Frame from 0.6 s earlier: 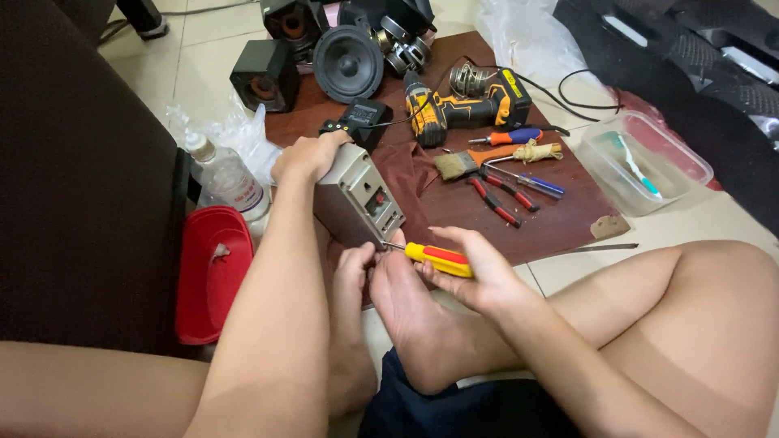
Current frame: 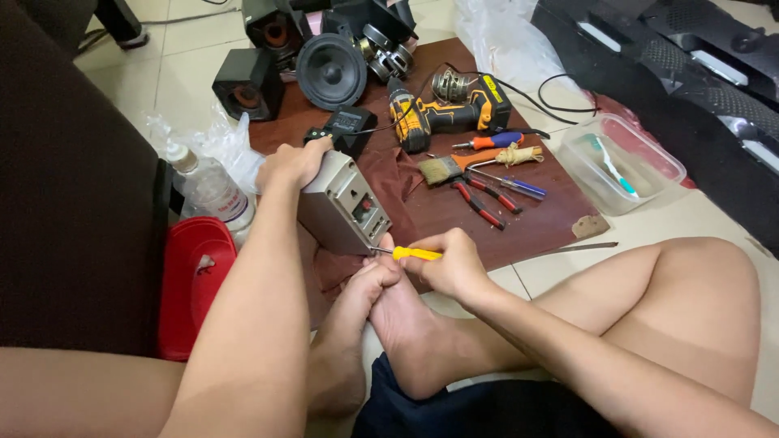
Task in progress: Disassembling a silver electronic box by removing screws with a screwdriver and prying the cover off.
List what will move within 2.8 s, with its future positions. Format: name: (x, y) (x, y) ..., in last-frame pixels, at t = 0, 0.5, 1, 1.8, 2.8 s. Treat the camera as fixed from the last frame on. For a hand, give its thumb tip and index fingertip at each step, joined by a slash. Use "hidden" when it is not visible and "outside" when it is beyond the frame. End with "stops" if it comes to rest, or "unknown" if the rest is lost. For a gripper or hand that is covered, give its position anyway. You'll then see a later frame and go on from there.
yellow and red screwdriver: (416, 254) (414, 259) (428, 267) (445, 272) (427, 265)
left hand: (328, 147)/(296, 159) (330, 147)/(298, 159) (332, 154)/(301, 159) (344, 156)/(311, 161) (335, 163)/(329, 173)
right hand: (401, 268)/(408, 252) (410, 273)/(403, 250) (417, 252)/(419, 261) (438, 255)/(440, 274) (413, 264)/(419, 255)

